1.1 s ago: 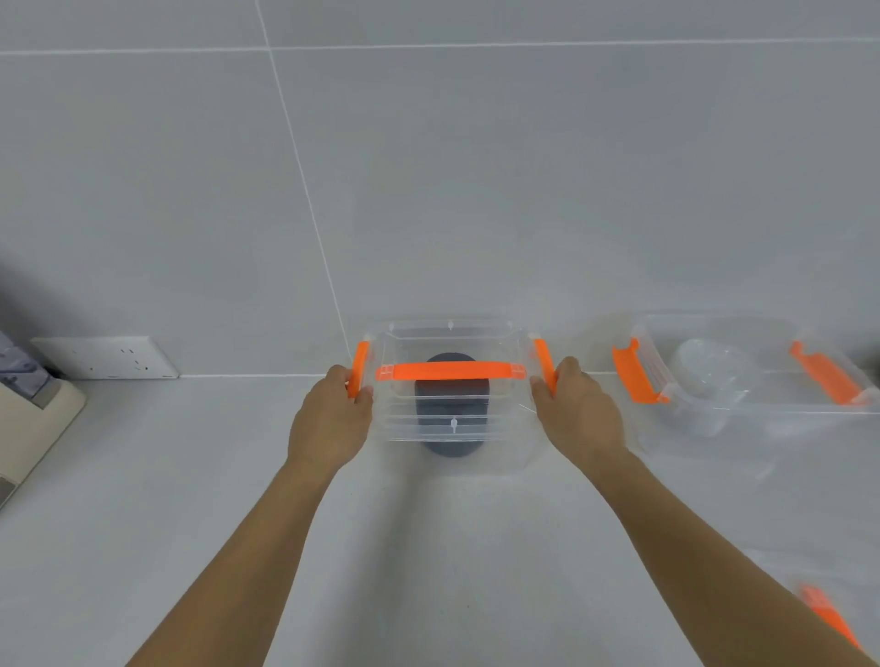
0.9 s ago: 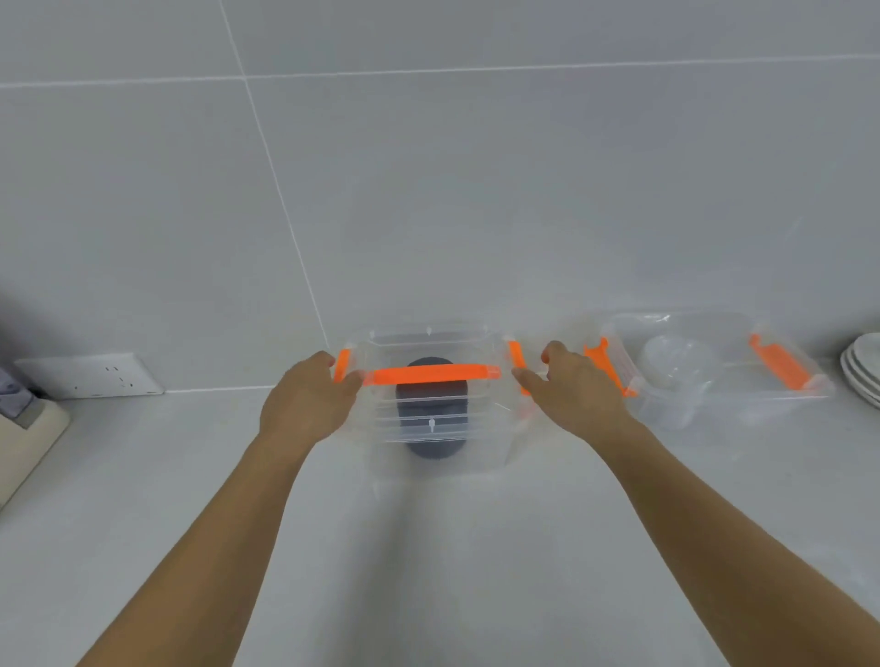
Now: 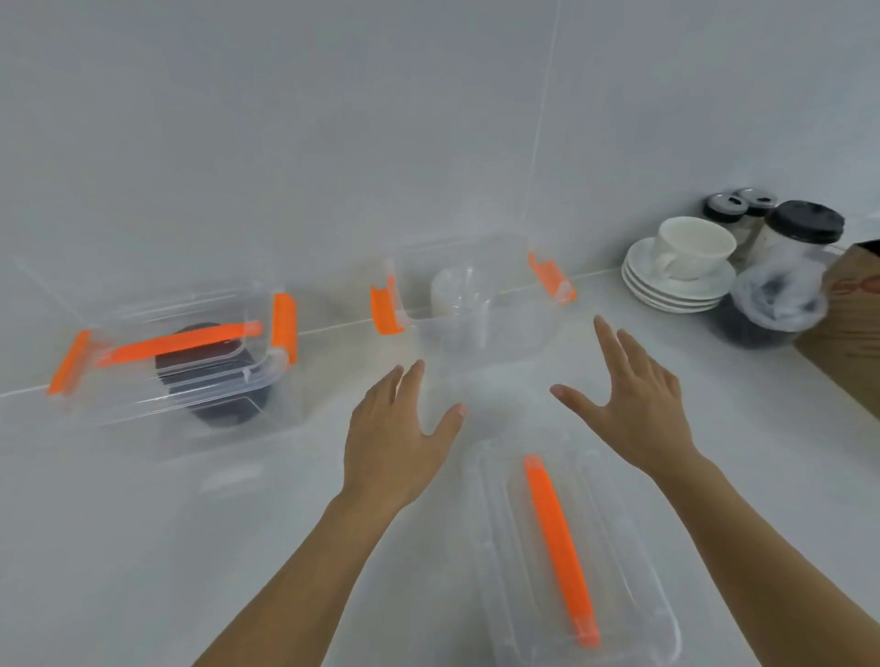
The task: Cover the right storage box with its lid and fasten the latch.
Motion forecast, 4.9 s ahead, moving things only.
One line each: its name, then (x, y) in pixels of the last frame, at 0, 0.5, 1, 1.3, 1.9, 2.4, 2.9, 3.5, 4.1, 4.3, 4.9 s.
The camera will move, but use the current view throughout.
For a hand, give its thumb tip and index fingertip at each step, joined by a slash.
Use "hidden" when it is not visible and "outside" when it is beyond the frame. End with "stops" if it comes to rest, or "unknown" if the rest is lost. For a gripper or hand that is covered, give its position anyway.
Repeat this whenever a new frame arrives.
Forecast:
clear lid with orange handle: (564, 550) (564, 550) (548, 534) (541, 473) (458, 287) (474, 255) (470, 241) (470, 257) (478, 266) (477, 270) (477, 274)
left hand: (459, 398)/(416, 349) (491, 469)/(443, 464) (484, 453)/(448, 445) (462, 386)/(461, 397) (364, 286)/(371, 295) (410, 286)/(410, 289) (398, 272)/(390, 262) (401, 304)/(406, 286) (410, 302)/(409, 283) (409, 302)/(399, 289) (410, 296)/(396, 305)
right hand: (554, 384)/(600, 314) (586, 463)/(619, 428) (562, 461)/(589, 428) (550, 394)/(568, 370) (588, 268)/(585, 271) (553, 298)/(552, 277) (552, 250)/(555, 258) (556, 267)/(542, 262) (553, 271)/(546, 281) (546, 267)/(542, 277) (541, 270)/(543, 287)

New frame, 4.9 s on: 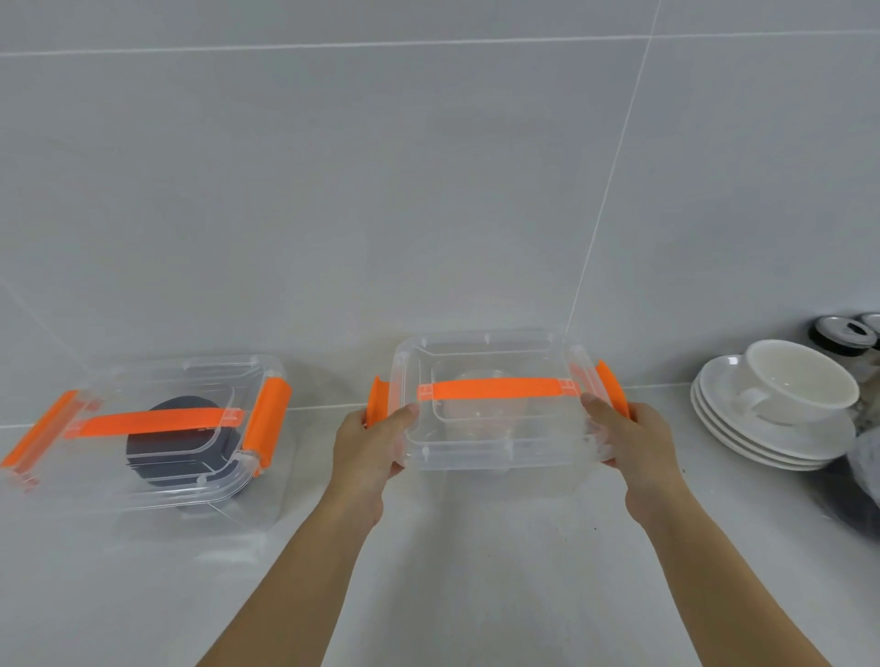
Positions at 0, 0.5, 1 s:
right hand: (582, 393)/(585, 409) (593, 392)/(596, 411) (597, 391)/(606, 418)

